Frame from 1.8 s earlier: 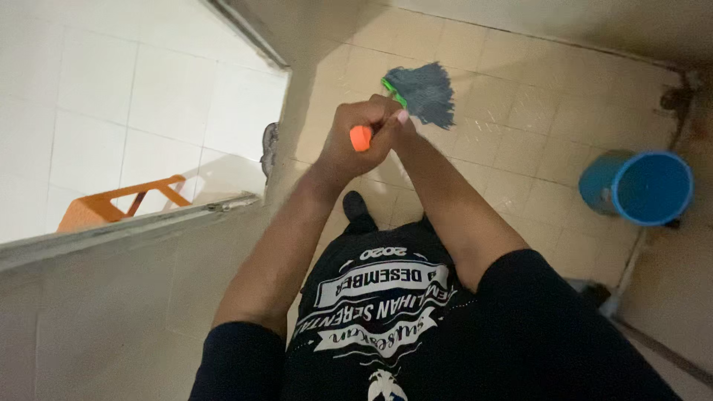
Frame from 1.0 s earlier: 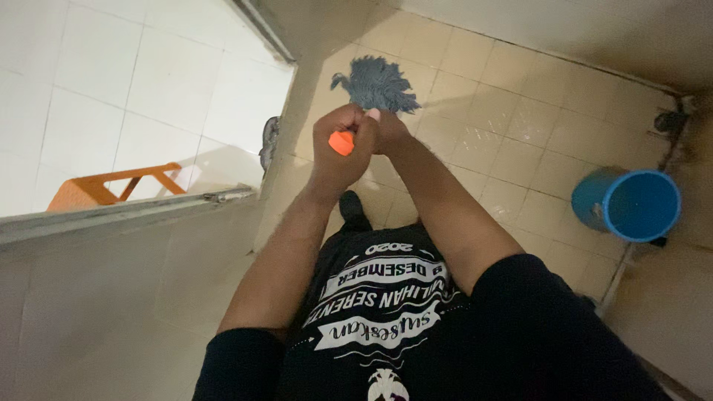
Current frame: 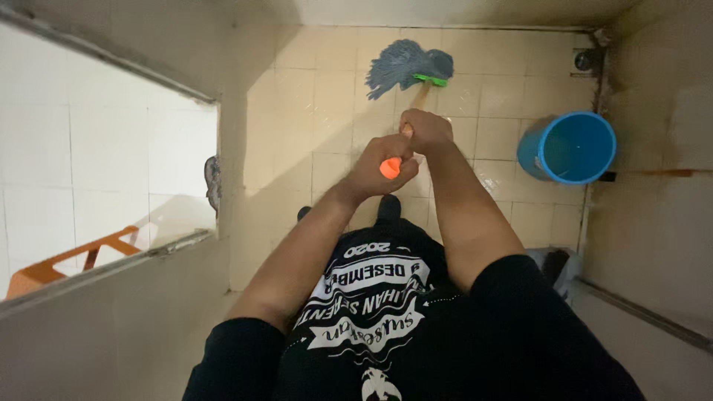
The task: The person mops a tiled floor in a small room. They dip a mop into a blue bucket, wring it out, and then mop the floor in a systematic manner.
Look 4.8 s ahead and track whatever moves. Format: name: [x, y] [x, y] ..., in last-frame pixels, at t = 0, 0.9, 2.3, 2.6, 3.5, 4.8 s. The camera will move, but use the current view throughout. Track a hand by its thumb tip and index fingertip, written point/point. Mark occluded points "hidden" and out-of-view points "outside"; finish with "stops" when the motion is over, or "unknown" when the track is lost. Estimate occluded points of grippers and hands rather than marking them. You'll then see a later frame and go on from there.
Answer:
gray string mop with orange-tipped handle: [414, 70] [454, 89] [331, 47] [388, 65] [501, 86] [496, 152]
left hand: [413, 164]/[400, 164] [423, 159]/[401, 157] [264, 103]/[248, 110] [310, 131]/[300, 129] [428, 161]/[417, 149] [383, 185]/[381, 167]
right hand: [407, 140]/[406, 132] [409, 134]/[414, 133] [310, 114]/[316, 104] [350, 125]/[356, 121] [425, 123]/[426, 125] [407, 181]/[418, 175]

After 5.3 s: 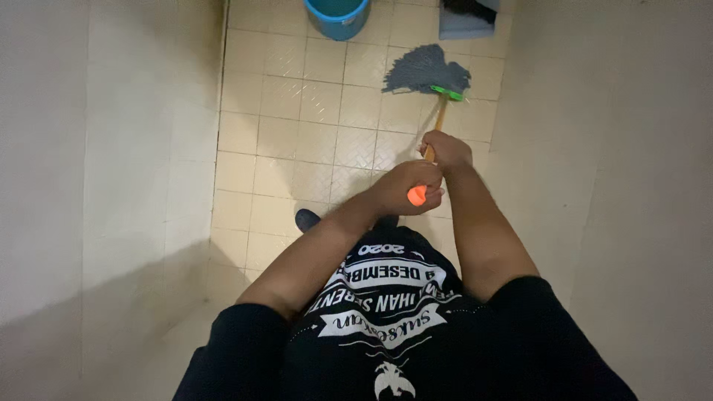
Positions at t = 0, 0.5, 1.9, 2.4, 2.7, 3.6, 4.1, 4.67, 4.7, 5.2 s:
gray string mop with orange-tipped handle: [432, 76] [435, 78] [231, 93] [286, 94] [343, 98] [371, 100] [277, 112] [264, 117] [261, 117] [316, 116]
left hand: [441, 195]/[424, 192] [431, 190]/[416, 194] [262, 195]/[246, 198] [311, 197]/[299, 197] [352, 200]/[342, 197] [364, 191]/[343, 198] [289, 178]/[265, 189] [296, 119]/[290, 129] [297, 115]/[292, 124] [366, 120]/[354, 125]
right hand: [426, 149]/[424, 149] [407, 152]/[410, 142] [273, 168]/[274, 161] [313, 160]/[321, 154] [356, 158]/[363, 152] [354, 153]/[356, 146] [286, 156]/[285, 147] [297, 122]/[297, 113] [297, 124]/[298, 113] [356, 124]/[362, 103]

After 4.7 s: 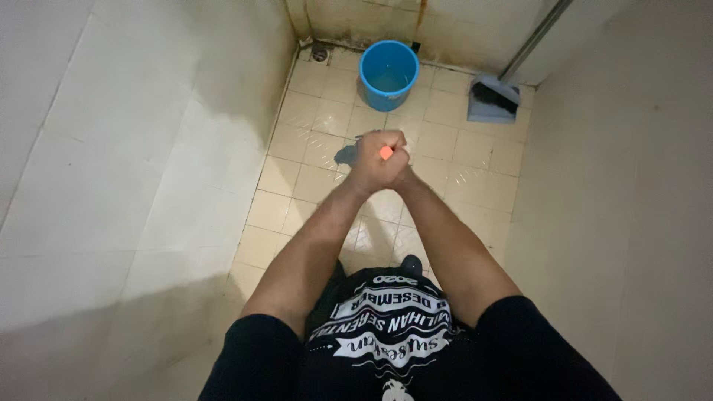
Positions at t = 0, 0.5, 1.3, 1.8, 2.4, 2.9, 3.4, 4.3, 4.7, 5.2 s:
gray string mop with orange-tipped handle: [350, 154] [394, 159] [446, 177] [417, 164] [345, 174] [374, 164] [375, 156] [401, 155] [368, 171] [328, 164]
left hand: [400, 151]/[392, 158] [457, 161]/[444, 165] [499, 149]/[484, 156] [411, 130]/[395, 140] [370, 122]/[353, 117] [373, 145]/[368, 134] [437, 155]/[435, 150] [453, 167]/[444, 167] [385, 154]/[379, 155] [376, 149]/[369, 154]
right hand: [367, 166]/[368, 157] [415, 173]/[422, 157] [442, 159]/[452, 146] [364, 153]/[377, 134] [331, 146]/[331, 129] [347, 112]/[356, 119] [434, 121]/[442, 139] [457, 142]/[463, 151] [383, 134]/[384, 142] [367, 117]/[372, 133]

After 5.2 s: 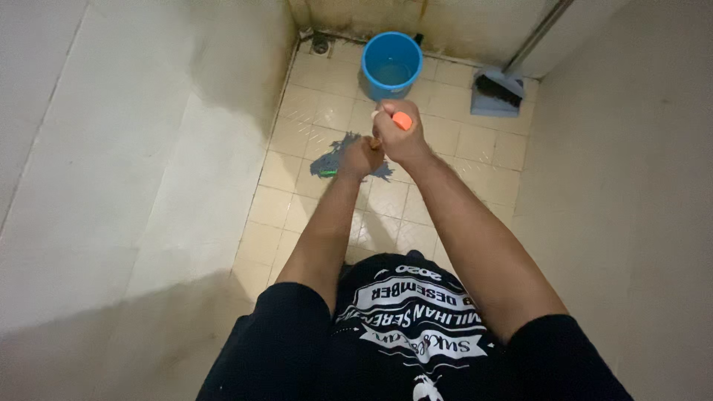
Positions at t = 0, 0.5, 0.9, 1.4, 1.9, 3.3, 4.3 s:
gray string mop with orange-tipped handle: [336, 162] [405, 162] [436, 164] [394, 163] [307, 172] [439, 234] [325, 209]
left hand: [383, 146]/[376, 151] [461, 161]/[465, 146] [482, 178]/[488, 166] [440, 170]/[438, 161] [353, 164]/[351, 160] [489, 237]/[494, 228] [376, 209]/[370, 203]
right hand: [379, 115]/[383, 131] [455, 131]/[465, 143] [481, 158]/[490, 165] [450, 150]/[454, 160] [333, 156]/[344, 163] [483, 252]/[499, 260] [373, 215]/[378, 220]

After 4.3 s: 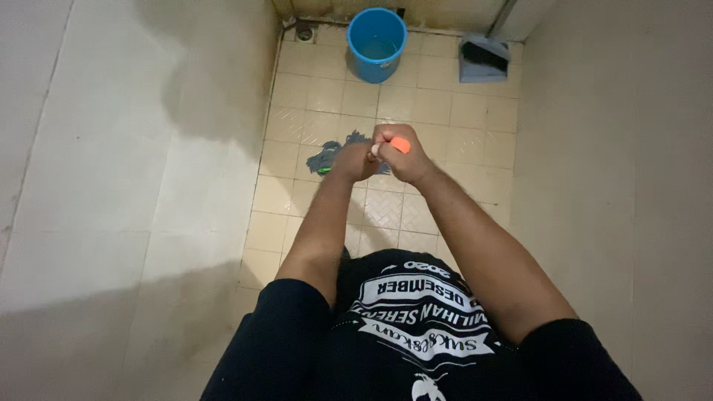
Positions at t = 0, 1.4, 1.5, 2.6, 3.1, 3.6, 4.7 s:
gray string mop with orange-tipped handle: [332, 158] [447, 151] [454, 144] [467, 77] [506, 97] [511, 100] [410, 95]
left hand: [381, 159]/[374, 156] [482, 197]/[483, 191] [482, 193]/[481, 185] [506, 111]/[507, 103] [558, 128]/[553, 128] [565, 131]/[552, 133] [466, 92]/[451, 104]
right hand: [380, 149]/[386, 154] [502, 211]/[507, 212] [498, 214]/[505, 213] [524, 77]/[524, 83] [601, 84]/[603, 96] [620, 95]/[618, 102] [492, 32]/[493, 46]

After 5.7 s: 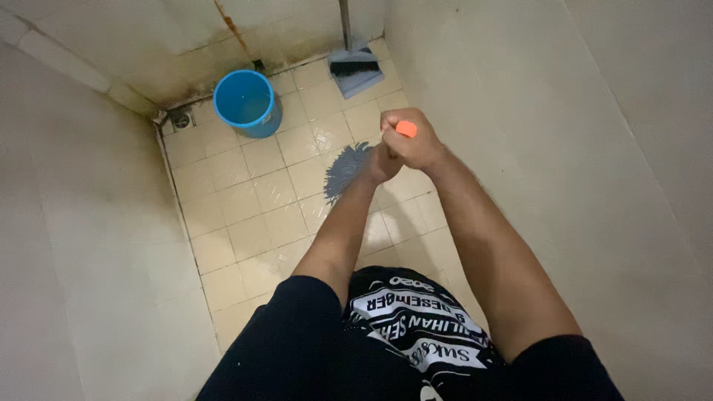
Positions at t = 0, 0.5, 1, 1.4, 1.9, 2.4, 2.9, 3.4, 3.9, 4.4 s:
gray string mop with orange-tipped handle: [349, 169] [318, 181] [250, 209] [224, 227] [256, 214] [322, 181] [323, 175] [319, 177] [280, 192] [229, 210]
left hand: [405, 152]/[402, 150] [383, 162]/[381, 164] [304, 182]/[303, 181] [277, 177]/[272, 185] [330, 152]/[324, 162] [383, 147]/[381, 143] [391, 138]/[389, 143] [393, 137]/[385, 134] [345, 147]/[342, 152] [297, 174]/[289, 177]
right hand: [387, 131]/[394, 140] [392, 137]/[397, 140] [289, 156]/[294, 162] [239, 152]/[244, 157] [298, 114]/[310, 126] [354, 129]/[367, 140] [376, 106]/[380, 110] [398, 118]/[398, 112] [350, 135]/[355, 120] [304, 164]/[310, 162]

